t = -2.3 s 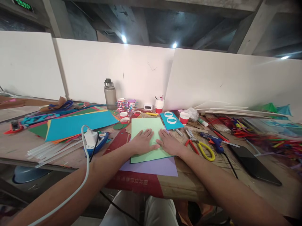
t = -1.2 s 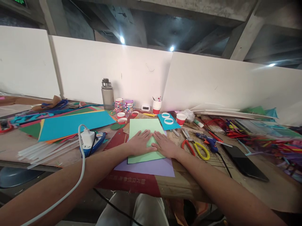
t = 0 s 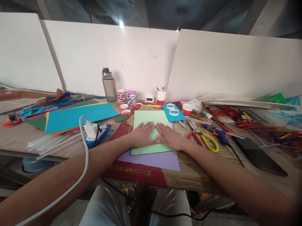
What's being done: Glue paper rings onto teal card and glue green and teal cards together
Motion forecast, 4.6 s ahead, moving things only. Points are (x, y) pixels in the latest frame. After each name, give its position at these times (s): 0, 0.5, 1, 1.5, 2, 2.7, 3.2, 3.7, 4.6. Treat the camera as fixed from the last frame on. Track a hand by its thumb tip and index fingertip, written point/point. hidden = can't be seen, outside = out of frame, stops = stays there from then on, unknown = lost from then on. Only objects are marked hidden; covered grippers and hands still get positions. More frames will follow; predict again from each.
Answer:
light green card: (151, 131) (151, 131) (152, 131) (151, 126) (153, 124) (153, 120) (152, 119) (149, 116) (153, 119)
blue hot glue gun: (218, 132) (218, 132) (218, 132) (218, 132) (218, 132) (213, 129) (203, 112) (163, 122) (175, 122)
left hand: (160, 142)/(155, 126) (156, 129)/(156, 125) (156, 131)/(157, 130) (148, 116)/(155, 126) (147, 135)/(152, 121) (148, 125)/(150, 118) (148, 121)/(147, 115) (149, 120)/(147, 116) (150, 119)/(145, 120)
right hand: (156, 138)/(155, 126) (157, 144)/(152, 126) (161, 153)/(155, 137) (162, 134)/(164, 140) (164, 124)/(168, 126) (214, 135)/(216, 133) (200, 124)/(202, 119) (167, 129)/(165, 122) (176, 127)/(178, 124)

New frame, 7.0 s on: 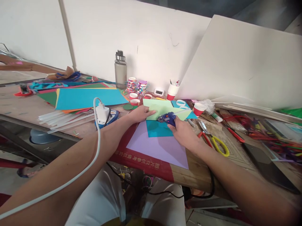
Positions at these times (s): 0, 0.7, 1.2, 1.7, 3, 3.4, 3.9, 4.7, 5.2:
blue hot glue gun: (169, 119) (162, 119) (172, 118) (161, 118) (161, 117) (164, 120) (171, 118) (192, 119) (186, 119)
right hand: (170, 124)/(171, 120) (164, 124)/(165, 120) (172, 123)/(173, 120) (163, 124)/(162, 119) (162, 123)/(162, 118) (166, 126)/(165, 121) (172, 123)/(173, 119) (190, 123)/(193, 122) (188, 123)/(189, 123)

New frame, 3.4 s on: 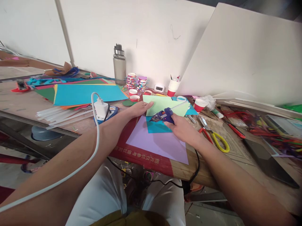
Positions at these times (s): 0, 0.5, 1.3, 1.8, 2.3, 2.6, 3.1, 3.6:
blue hot glue gun: (164, 116) (171, 114) (193, 114) (188, 115) (196, 115) (195, 115) (189, 116) (184, 115)
right hand: (166, 122)/(165, 117) (172, 119)/(173, 115) (191, 119)/(193, 118) (188, 119)/(189, 118) (195, 120)/(198, 117) (192, 119)/(195, 118) (188, 120)/(190, 120) (184, 120)/(186, 120)

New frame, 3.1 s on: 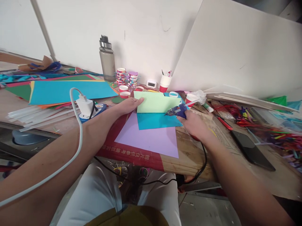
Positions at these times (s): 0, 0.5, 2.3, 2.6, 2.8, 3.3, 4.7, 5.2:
light green card: (155, 103) (155, 103) hidden (153, 103) (155, 109) (152, 112) stops
blue hot glue gun: (178, 111) (174, 111) (181, 114) (219, 116) (219, 120) (215, 124) stops
right hand: (178, 116)/(181, 115) (174, 116)/(177, 115) (181, 119)/(183, 124) (211, 117)/(214, 123) (216, 119)/(218, 124) (161, 118)/(163, 110) (149, 114)/(155, 103) (144, 123)/(144, 111)

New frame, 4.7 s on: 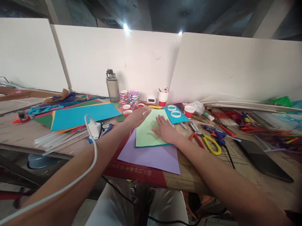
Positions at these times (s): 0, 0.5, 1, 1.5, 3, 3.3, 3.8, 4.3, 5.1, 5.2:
light green card: (153, 127) (153, 127) (153, 127) (153, 127) (152, 124) (153, 123) (153, 121) (152, 120) stops
blue hot glue gun: (217, 134) (217, 134) (217, 134) (217, 134) (217, 134) (217, 134) (217, 134) (214, 132) (166, 120) (164, 122)
left hand: (148, 110)/(149, 111) (145, 116)/(145, 119) (150, 125)/(149, 123) (152, 130)/(153, 122) (145, 116)/(153, 125) (147, 132)/(149, 128) (148, 128)/(147, 129) (148, 127)/(144, 128) (148, 123)/(143, 119) (148, 123)/(143, 119)
right hand: (151, 128)/(156, 117) (147, 138)/(146, 126) (152, 131)/(152, 120) (152, 135)/(154, 123) (162, 130)/(168, 137) (163, 126)/(164, 130) (182, 109)/(179, 111) (210, 132)/(217, 133) (173, 130)/(172, 121) (171, 131)/(170, 124)

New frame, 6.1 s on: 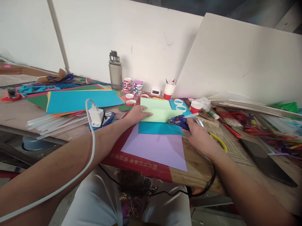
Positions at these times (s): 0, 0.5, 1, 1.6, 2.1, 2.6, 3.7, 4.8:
blue hot glue gun: (179, 121) (187, 119) (183, 120) (162, 121) (160, 121) (164, 121) (153, 120) (166, 119)
left hand: (153, 115)/(147, 109) (153, 115)/(147, 109) (153, 114)/(147, 109) (153, 115)/(148, 109) (149, 115)/(143, 117) stops
right hand: (183, 128)/(181, 123) (190, 126)/(191, 123) (186, 126)/(185, 123) (168, 128)/(167, 122) (166, 128)/(165, 123) (169, 127)/(169, 122) (159, 126)/(159, 122) (169, 126)/(169, 122)

